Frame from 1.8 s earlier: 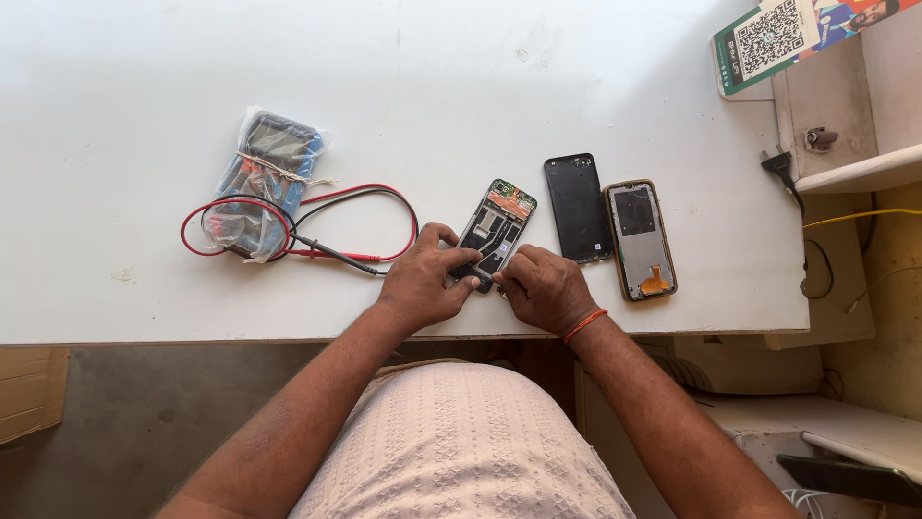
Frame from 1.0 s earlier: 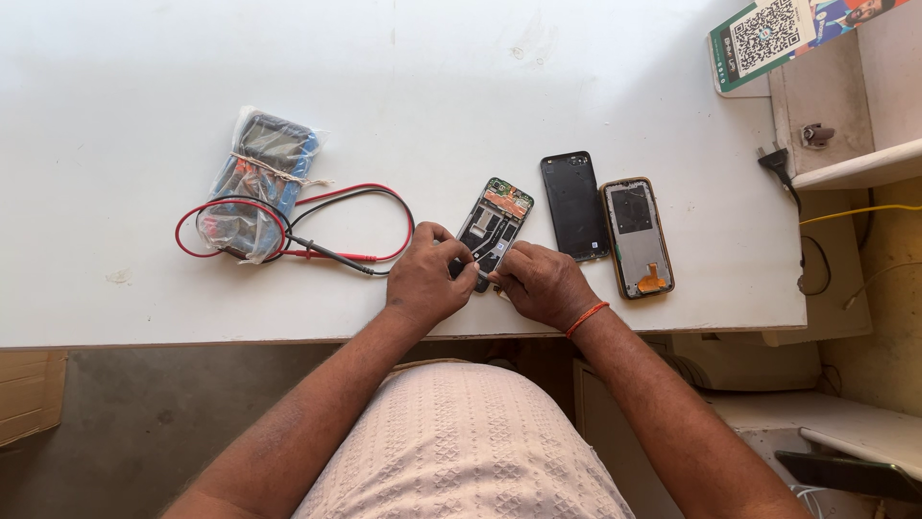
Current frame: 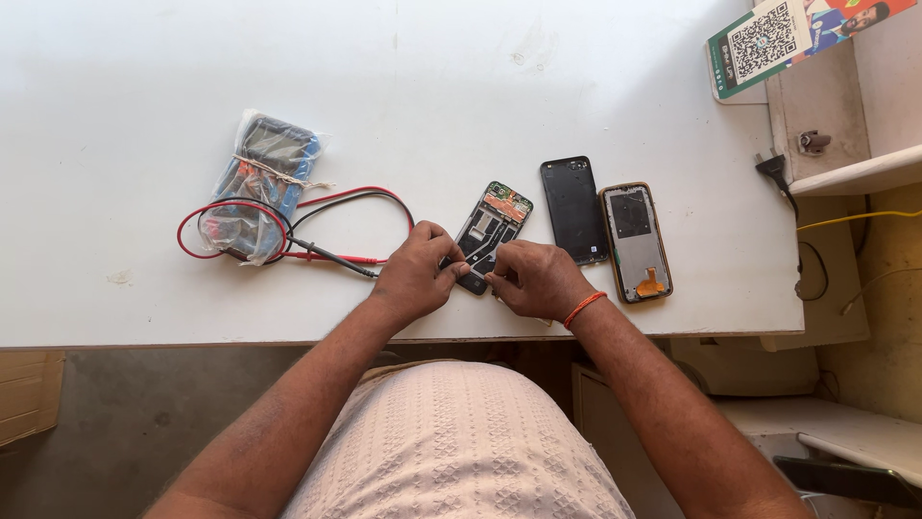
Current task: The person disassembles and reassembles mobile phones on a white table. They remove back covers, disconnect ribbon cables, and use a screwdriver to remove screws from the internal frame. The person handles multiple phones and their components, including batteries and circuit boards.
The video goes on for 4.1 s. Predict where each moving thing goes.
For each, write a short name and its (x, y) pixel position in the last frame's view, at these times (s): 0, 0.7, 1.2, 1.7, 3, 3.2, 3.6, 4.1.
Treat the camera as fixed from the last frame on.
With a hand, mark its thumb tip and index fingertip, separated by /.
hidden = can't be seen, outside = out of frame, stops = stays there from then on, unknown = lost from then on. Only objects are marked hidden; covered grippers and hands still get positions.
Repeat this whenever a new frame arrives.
opened smartphone body: (487, 236) (508, 271) (528, 279) (538, 280) (538, 272) (538, 271) (536, 268) (535, 263)
left hand: (465, 270)/(456, 265) (498, 309)/(497, 290) (511, 307)/(513, 290) (519, 309)/(519, 288) (511, 292)/(518, 284) (509, 291)/(517, 283) (505, 288)/(513, 278) (506, 282)/(509, 270)
right hand: (487, 279)/(509, 281) (510, 304)/(517, 301) (525, 306)/(529, 301) (531, 301)/(540, 300) (522, 288)/(541, 293) (521, 286)/(541, 291) (518, 285)/(536, 288) (516, 282)/(533, 284)

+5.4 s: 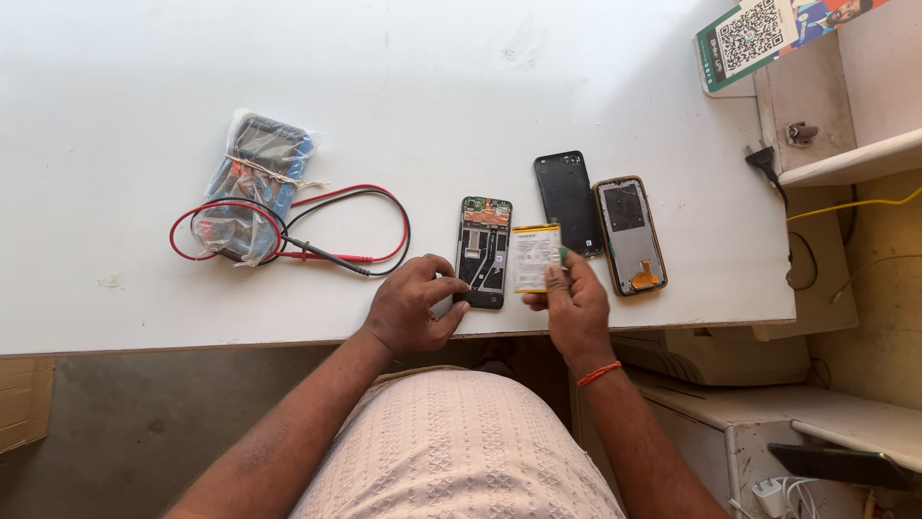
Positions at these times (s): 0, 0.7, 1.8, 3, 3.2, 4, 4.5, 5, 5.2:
white and yellow phone battery: (537, 259) (482, 255) (476, 259) (486, 255) stops
left hand: (462, 306)/(462, 293) (470, 300)/(459, 264) (469, 309)/(456, 263) (482, 311)/(475, 265) (485, 311)/(477, 265) (487, 309)/(478, 263) (484, 307)/(477, 263) stops
right hand: (552, 266)/(543, 255) (489, 286)/(509, 241) (495, 280)/(495, 259) (506, 255)/(508, 224) (507, 254)/(510, 223) (538, 236)/(524, 232) (524, 239)/(517, 233) (523, 255)/(513, 233) (517, 251)/(514, 223)

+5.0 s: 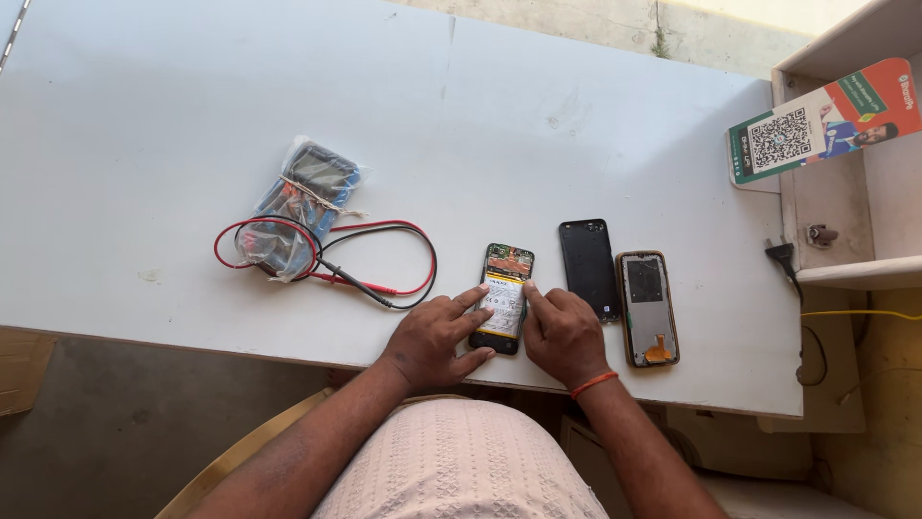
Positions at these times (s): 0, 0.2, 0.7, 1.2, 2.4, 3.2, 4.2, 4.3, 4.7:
right hand: (533, 312)/(527, 290) (529, 307)/(529, 282) (516, 299)/(522, 281) (518, 303)/(525, 286) (530, 281)/(533, 290) (526, 285)/(534, 286) (525, 292)/(527, 281) stops

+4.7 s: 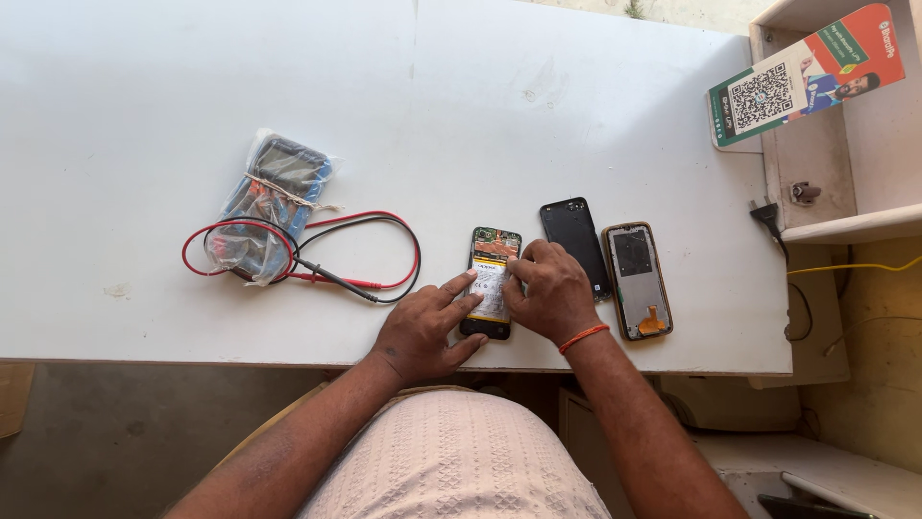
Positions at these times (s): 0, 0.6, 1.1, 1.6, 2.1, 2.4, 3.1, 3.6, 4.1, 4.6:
left hand: (481, 341)/(479, 298) (481, 342)/(480, 297) (482, 307)/(488, 286) (487, 310)/(489, 285) (486, 334)/(476, 292) (480, 343)/(478, 296) stops
right hand: (512, 277)/(514, 271) (505, 273)/(508, 272) (505, 271)/(518, 280) (505, 268)/(514, 273) (497, 268)/(510, 275) (482, 268)/(498, 262) (501, 280)/(509, 270) (501, 286)/(510, 262) (505, 263)/(513, 259) (515, 298)/(527, 273)

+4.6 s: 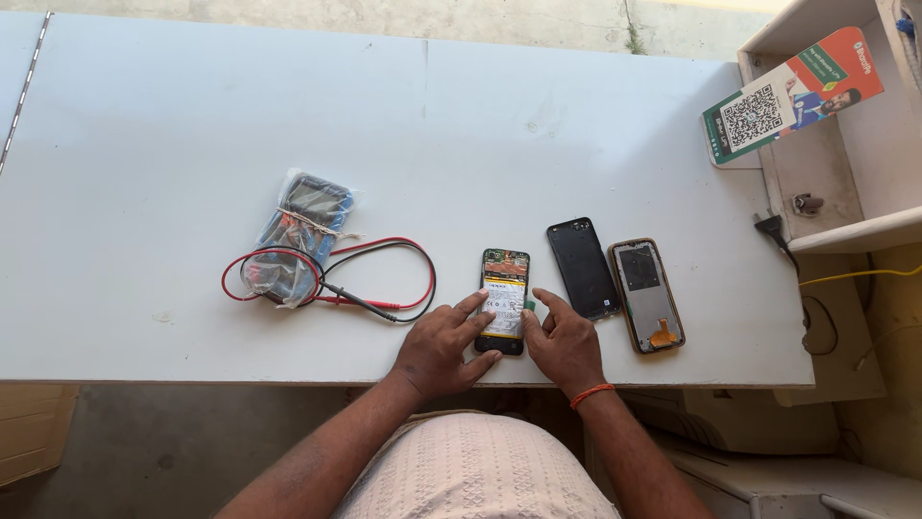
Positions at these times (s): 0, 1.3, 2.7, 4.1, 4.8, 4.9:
opened smartphone body: (503, 301) (497, 309) (498, 309) (495, 315) (485, 313) (487, 307)
black phone back cover: (583, 268) (582, 268) (576, 297) (557, 294) stops
left hand: (495, 357)/(491, 316) (494, 345)/(481, 322) (512, 341)/(498, 299) (484, 324)/(459, 290) (498, 312)/(497, 319) (498, 307)/(502, 314)
right hand: (526, 317)/(536, 292) (565, 305)/(580, 302) (579, 331)/(574, 308) (513, 336)/(528, 318) (503, 325)/(503, 321) (494, 331)/(500, 319)

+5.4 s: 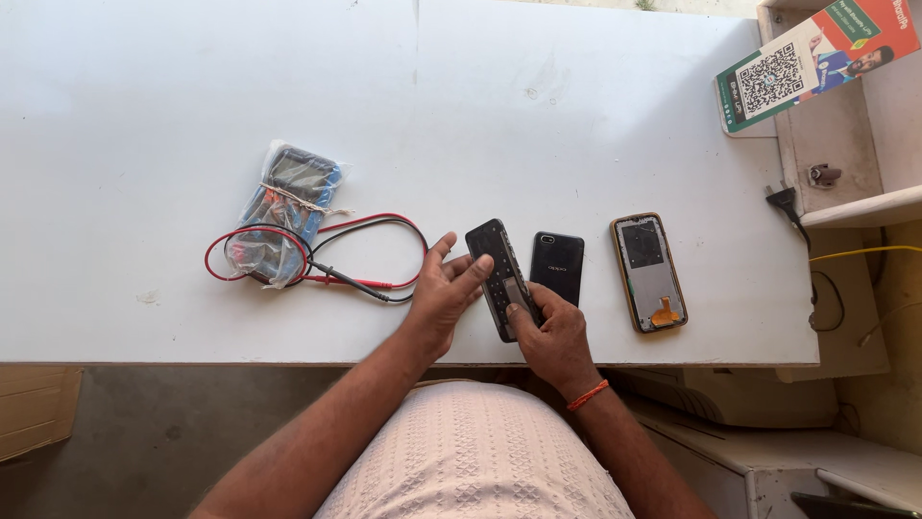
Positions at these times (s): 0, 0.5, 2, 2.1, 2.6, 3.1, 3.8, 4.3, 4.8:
opened smartphone body: (504, 280) (474, 305) (478, 308) stops
left hand: (484, 259)/(458, 241) (466, 255)/(465, 259) (487, 258)/(484, 257) stops
right hand: (511, 305)/(507, 294) (497, 306)/(489, 300) (499, 291)/(499, 307) (500, 294)/(506, 312) (506, 295)/(508, 311) (508, 294)/(514, 310) (506, 290)/(505, 309) (509, 293)/(511, 310) (507, 294)/(513, 313)

